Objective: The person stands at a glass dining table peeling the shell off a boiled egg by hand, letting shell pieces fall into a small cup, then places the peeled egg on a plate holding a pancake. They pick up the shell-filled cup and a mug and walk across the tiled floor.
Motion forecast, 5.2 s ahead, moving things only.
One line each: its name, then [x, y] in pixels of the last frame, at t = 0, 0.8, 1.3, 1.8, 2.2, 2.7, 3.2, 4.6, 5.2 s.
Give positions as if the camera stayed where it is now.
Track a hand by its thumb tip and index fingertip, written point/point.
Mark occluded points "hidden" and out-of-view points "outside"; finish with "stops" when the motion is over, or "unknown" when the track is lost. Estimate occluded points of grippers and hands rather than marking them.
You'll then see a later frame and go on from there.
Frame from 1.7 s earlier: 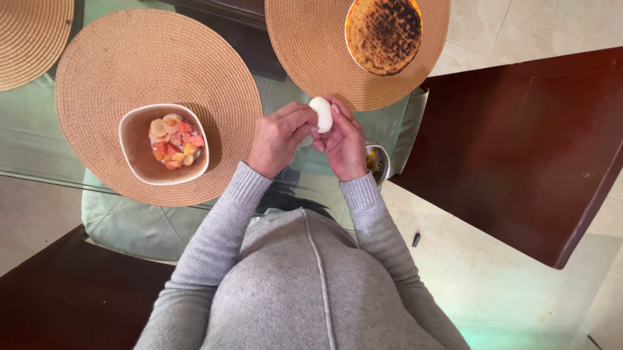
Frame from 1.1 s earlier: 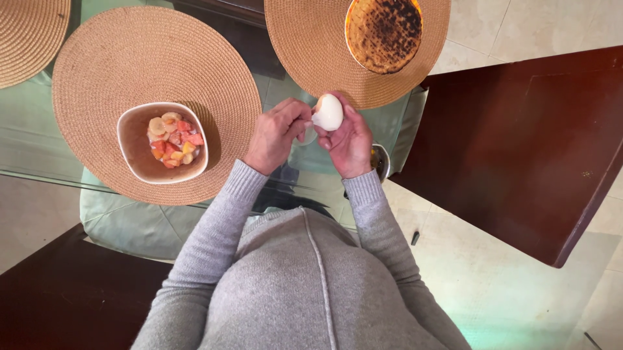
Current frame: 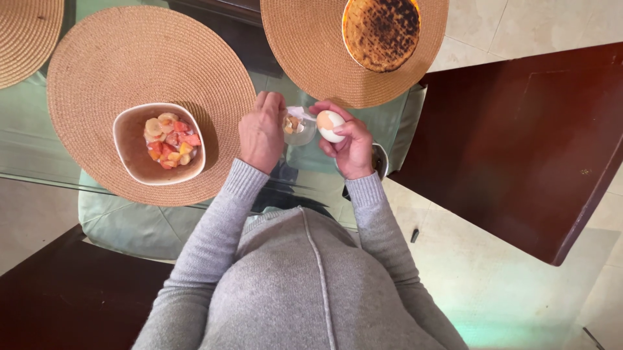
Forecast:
left hand: [284, 108]/[281, 106] [309, 117]/[307, 126] [311, 133]/[311, 132] [300, 121]/[307, 115] [314, 129]/[312, 113] [305, 125]/[314, 111] [310, 121]/[311, 111] [301, 120]/[298, 121] [316, 129]/[317, 127]
right hand: [342, 126]/[319, 106] [324, 138]/[314, 106] [323, 143]/[310, 108] [320, 136]/[322, 100] [332, 114]/[326, 108] [333, 113]/[326, 108] [330, 125]/[321, 112] [345, 113]/[333, 102] [336, 117]/[327, 102]

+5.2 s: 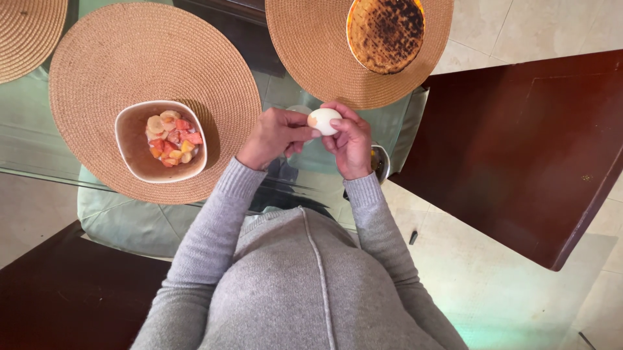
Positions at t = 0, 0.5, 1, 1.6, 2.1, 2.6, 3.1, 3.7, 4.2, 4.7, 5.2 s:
white boiled egg: [325, 122] [323, 121] [324, 122] [323, 135] [323, 139] [333, 139] [330, 130] [326, 118] [340, 114] [343, 110] [332, 107]
left hand: [315, 133]/[316, 131] [301, 122]/[304, 122] [304, 133]/[307, 114] [305, 121]/[305, 115] [303, 116]/[304, 110] [292, 107]/[293, 98] [301, 132]/[300, 129] [316, 130]/[313, 123] [310, 135]/[305, 127] [304, 130]/[308, 129] [294, 123]/[301, 117]
right hand: [336, 121]/[326, 107] [335, 118]/[325, 106] [335, 119]/[324, 110] [334, 132]/[321, 113] [333, 142]/[320, 115] [347, 140]/[332, 112] [348, 124]/[330, 115] [348, 111]/[325, 115] [358, 108]/[335, 111] [363, 104]/[339, 104] [346, 109]/[341, 95]

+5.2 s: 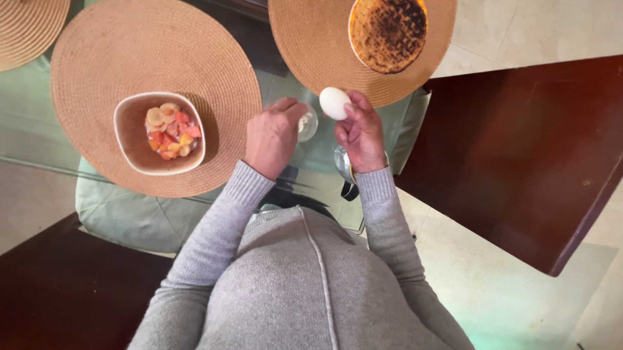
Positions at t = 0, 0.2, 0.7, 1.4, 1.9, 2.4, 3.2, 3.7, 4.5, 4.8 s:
white boiled egg: [335, 103] [326, 102] [356, 73] [385, 39] [373, 33] [321, 43] [292, 105] [301, 80] [423, 69] [427, 92]
round charred pancake: [388, 33] [388, 33] [388, 33] [388, 33] [388, 33] [388, 33] [388, 33] [388, 33] [388, 33] [376, 96]
left hand: [296, 119]/[304, 113] [289, 119]/[288, 118] [299, 120]/[303, 97] [312, 119]/[318, 105] [294, 108]/[295, 99] [300, 107]/[303, 84] [291, 127]/[273, 116] [296, 107]/[284, 103] [345, 116]/[342, 87] [322, 127]/[311, 91]
right hand: [349, 106]/[344, 92] [342, 107]/[339, 89] [356, 100]/[361, 80] [356, 94]/[371, 75] [353, 98]/[381, 70] [346, 95]/[356, 80] [293, 132]/[294, 120] [292, 133]/[289, 112] [369, 108]/[375, 96] [372, 120]/[382, 110]

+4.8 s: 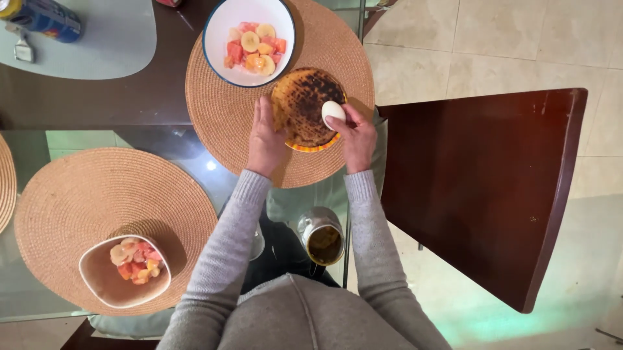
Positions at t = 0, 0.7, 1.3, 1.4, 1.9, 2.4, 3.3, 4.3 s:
white boiled egg: [333, 115] [374, 47] outside outside outside outside outside hidden
round charred pancake: [307, 107] [324, 66] [323, 45] [322, 44] outside stops
small clear plastic cup: [254, 242] [254, 242] [254, 242] [254, 242] [254, 242] [254, 242] [243, 79] [202, 72]
left hand: [283, 130]/[263, 95] [287, 105]/[273, 73] [294, 75]/[276, 45] [294, 74]/[279, 41] [274, 60]/[254, 24] [221, 68]/[220, 47] [211, 126]/[217, 118] [285, 133]/[279, 89]
right hand: [329, 119]/[341, 105] [353, 89]/[364, 75] [357, 70]/[375, 49] [356, 70]/[375, 47] [360, 53]/[380, 30] [306, 66]/[302, 50] [264, 83]/[268, 66] [305, 138]/[306, 125]

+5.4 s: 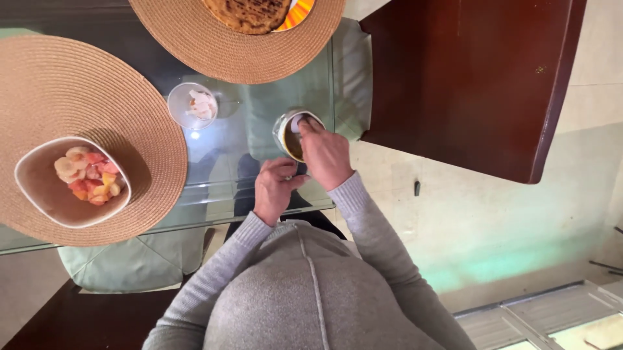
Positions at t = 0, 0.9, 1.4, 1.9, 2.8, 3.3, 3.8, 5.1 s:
white boiled egg: [299, 123] hidden hidden [311, 142] [309, 141] [309, 140] [310, 133] [306, 124]
metal mug with black handle: [297, 135] [297, 124] [300, 123] [303, 126] [306, 129] [302, 126] [300, 129] [278, 136]
left hand: [305, 180]/[296, 174] [294, 171]/[286, 162] [294, 169]/[288, 163] [295, 170]/[288, 163] [301, 172]/[292, 166] [293, 164]/[285, 161] [288, 167]/[282, 161] [288, 144]/[278, 119]
right hand: [303, 138]/[303, 125] [304, 141]/[303, 127] [307, 144]/[310, 143] [307, 151]/[308, 129] [315, 149]/[316, 154] [320, 147]/[310, 130] [315, 140]/[311, 122] [319, 114]/[303, 114]

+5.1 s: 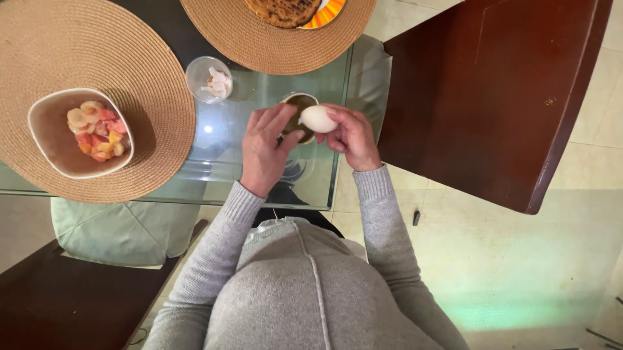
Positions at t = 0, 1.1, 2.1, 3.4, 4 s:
white boiled egg: [318, 119] [312, 127] [310, 126] [293, 113] [288, 119]
left hand: [299, 135]/[292, 108] [307, 142]/[306, 115] [302, 135]/[300, 126] [272, 119]/[269, 107] [278, 132]/[272, 118]
right hand: [333, 110]/[317, 108] [315, 138]/[312, 113] [312, 133]/[310, 111] [294, 129]/[298, 96] [288, 124]/[285, 105]

